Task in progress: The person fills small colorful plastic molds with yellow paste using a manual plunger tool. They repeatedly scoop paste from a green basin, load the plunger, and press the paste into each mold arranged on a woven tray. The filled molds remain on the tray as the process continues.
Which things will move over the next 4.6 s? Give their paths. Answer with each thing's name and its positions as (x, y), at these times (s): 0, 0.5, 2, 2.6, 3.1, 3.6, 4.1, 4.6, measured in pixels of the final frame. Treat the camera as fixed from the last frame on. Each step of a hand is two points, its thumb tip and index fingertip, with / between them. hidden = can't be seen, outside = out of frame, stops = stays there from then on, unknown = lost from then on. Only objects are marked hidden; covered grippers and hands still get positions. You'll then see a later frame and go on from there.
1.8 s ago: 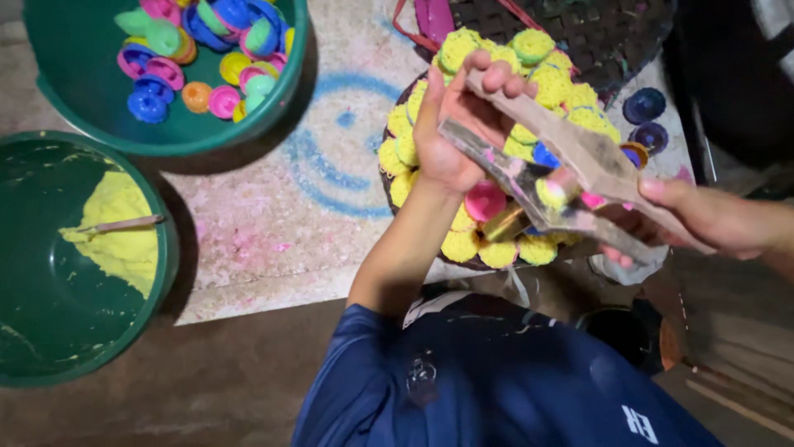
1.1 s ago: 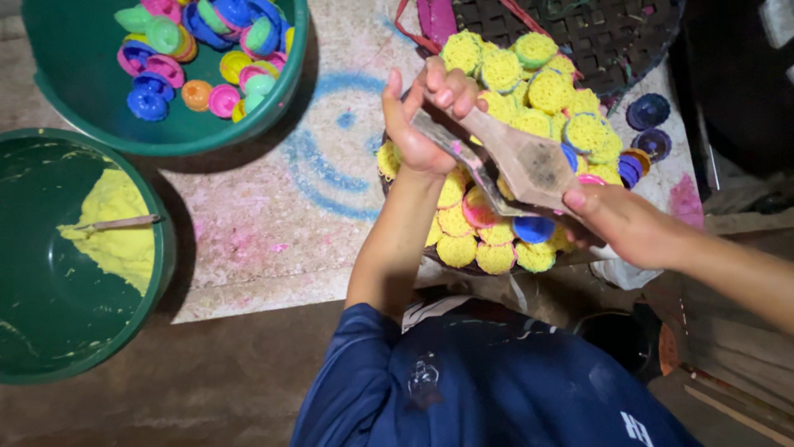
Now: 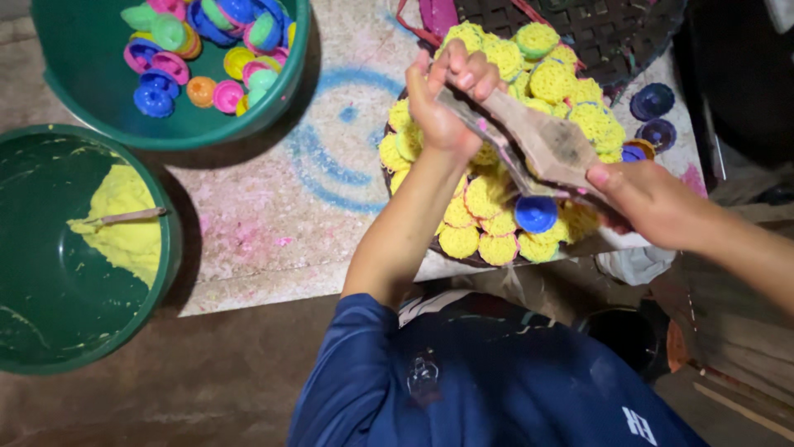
wooden plunger press: (546, 154) (545, 147) (579, 179) (603, 157) (510, 238) (348, 415) outside outside
wooden-handled spatula: (123, 217) (123, 217) (123, 217) (123, 217) (123, 217) (123, 217) (123, 217) (67, 221)
left hand: (421, 50)/(450, 72) (476, 163)/(480, 136) (506, 82)/(507, 106) (520, 141)/(521, 143) (498, 253)/(506, 219) (332, 392)/(349, 363) outside outside
right hand: (584, 170)/(588, 211) (601, 177)/(567, 193) (625, 191)/(619, 224) (661, 191)/(636, 218) (556, 285)/(568, 229) (383, 418)/(402, 359) (52, 326)/(29, 309) (46, 243)/(42, 233)

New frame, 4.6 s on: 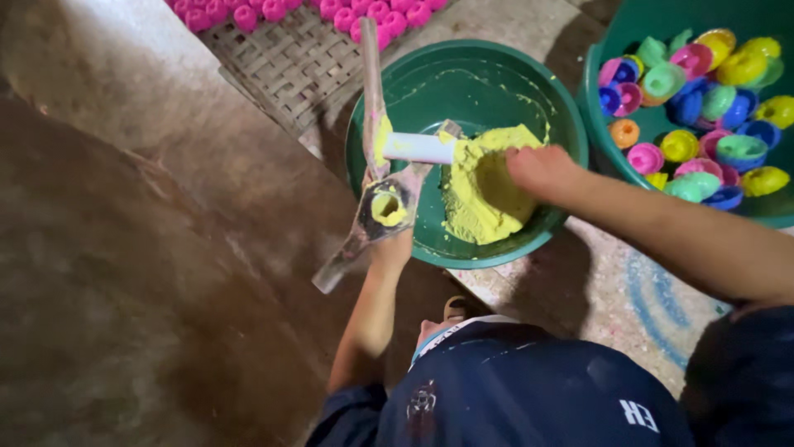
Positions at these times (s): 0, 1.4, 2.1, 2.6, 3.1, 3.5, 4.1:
wooden plunger press: (385, 180) (475, 192) (452, 193) (455, 188) (413, 138) (416, 130) (712, 291)
wooden-handled spatula: (511, 154) (505, 198) (546, 213) (535, 207) (476, 212) (480, 197) (475, 173)
left hand: (410, 202)/(394, 186) (490, 226)/(481, 178) (466, 214)/(451, 157) (470, 209)/(461, 158) (437, 156)/(419, 128) (439, 146)/(394, 108) (616, 326)/(640, 290)
right hand: (514, 168)/(514, 158) (541, 218)/(534, 210) (530, 235)/(523, 221) (515, 223)/(512, 214) (498, 237)/(480, 202) (502, 219)/(488, 193) outside

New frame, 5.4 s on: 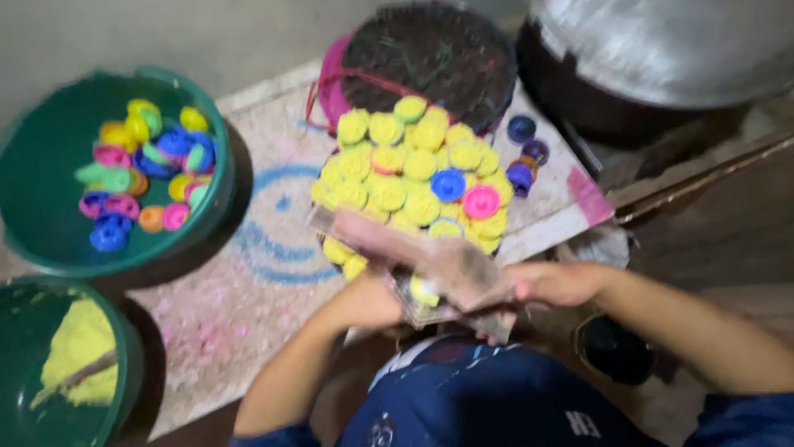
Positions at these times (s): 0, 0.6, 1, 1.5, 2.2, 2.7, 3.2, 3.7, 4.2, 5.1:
wooden plunger press: (440, 276) (500, 217) (477, 180) (479, 175) (480, 164) (486, 146) (459, 143) (460, 145) (459, 139) (456, 134)
left hand: (438, 309)/(441, 261) (355, 159)/(414, 124) (357, 144)/(382, 136) (354, 137)/(382, 133) (413, 178)/(433, 175) (360, 130)/(407, 96) (346, 130)/(372, 130) (353, 129)/(376, 133) (355, 120)/(376, 126) (409, 151)/(422, 149)
right hand: (512, 294)/(462, 299) (563, 219)/(524, 256) (534, 184)/(532, 221) (524, 179)/(537, 216) (531, 169)/(523, 202) (540, 146)/(530, 196) (488, 129)/(526, 168) (491, 136)/(523, 170) (490, 127)/(524, 157) (508, 125)/(520, 151)

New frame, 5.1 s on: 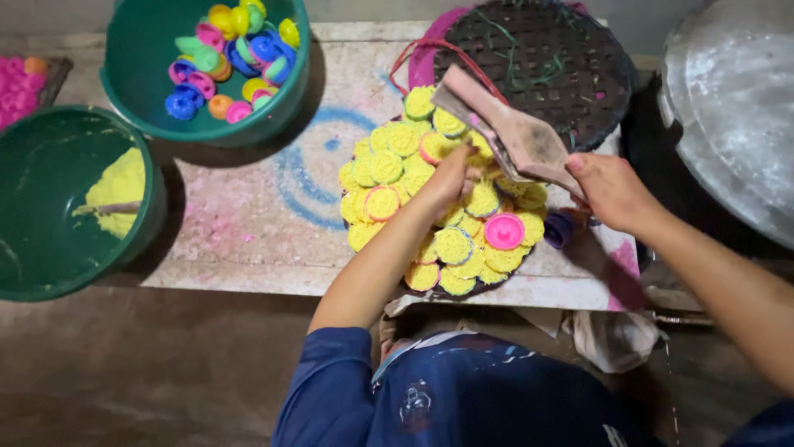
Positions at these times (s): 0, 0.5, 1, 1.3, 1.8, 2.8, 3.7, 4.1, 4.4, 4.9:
wooden plunger press: (521, 145) (473, 133) (172, 399) outside outside outside outside outside outside outside
wooden-handled spatula: (110, 209) (110, 209) (110, 209) (110, 209) (110, 209) (109, 232) outside (11, 229) (35, 244) (25, 215)
left hand: (471, 142)/(486, 146) (432, 215)/(423, 164) (190, 387)/(213, 349) outside outside outside outside outside outside outside
right hand: (577, 161)/(578, 193) (517, 196)/(517, 181) (153, 388)/(203, 344) outside/(34, 342) outside (50, 225)/(55, 237) outside outside outside outside

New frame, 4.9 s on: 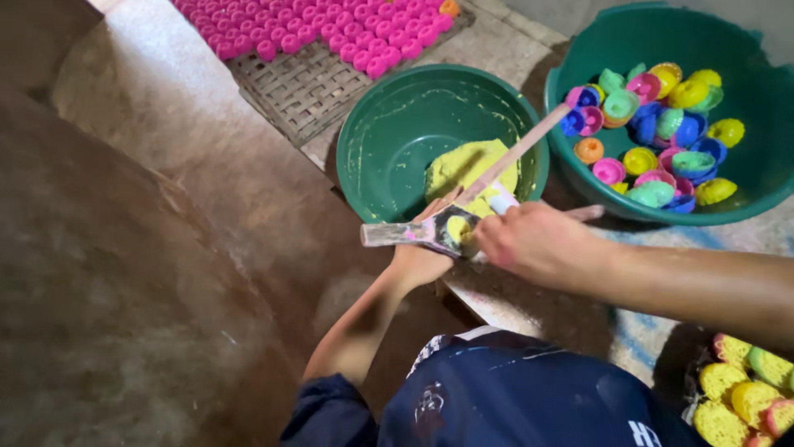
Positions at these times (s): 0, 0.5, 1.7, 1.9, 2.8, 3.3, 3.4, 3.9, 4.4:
wooden plunger press: (459, 214) (440, 202) outside outside outside outside outside outside outside
wooden-handled spatula: (527, 223) (521, 218) (534, 203) stops
round woven tray of filled molds: (744, 395) (744, 395) (744, 395) (744, 395) outside outside outside outside outside
left hand: (467, 230)/(470, 189) (440, 208)/(430, 170) outside outside outside/(708, 426) (722, 355)/(746, 339) (724, 336)/(744, 331) outside outside
right hand: (501, 242)/(496, 227) (488, 230)/(486, 219) outside outside outside outside outside outside outside

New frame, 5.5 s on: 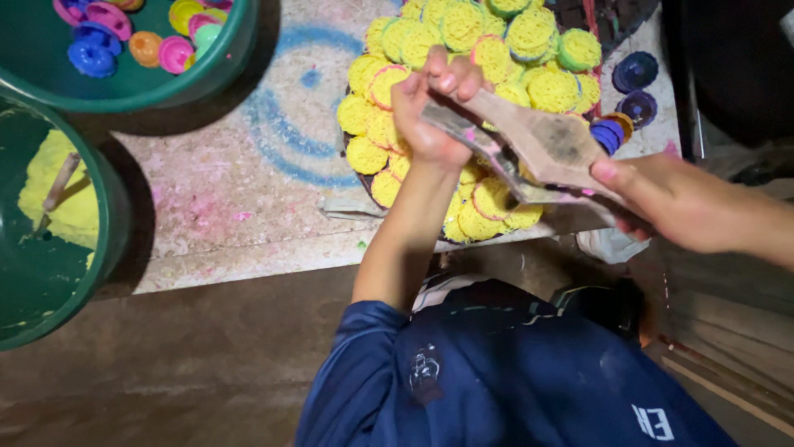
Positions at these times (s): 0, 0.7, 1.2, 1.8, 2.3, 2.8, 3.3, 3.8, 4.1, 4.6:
wooden plunger press: (543, 155) (550, 158) (792, 38) outside outside outside outside outside outside hidden
round woven tray of filled molds: (462, 124) (462, 124) (462, 124) (462, 124) (462, 124) (435, 139) (406, 153) (350, 184) (221, 261) (219, 257)
left hand: (414, 71)/(433, 74) (415, 87)/(471, 97) (449, 220)/(438, 188) (333, 257)/(296, 232) (325, 227)/(315, 211) (271, 247)/(265, 237) (272, 182)/(257, 145) (175, 141)/(162, 97) (49, 243)/(42, 197) (81, 269)/(68, 244)
right hand: (591, 161)/(614, 216) (607, 175)/(597, 206) (710, 119)/(647, 125) outside outside outside unknown

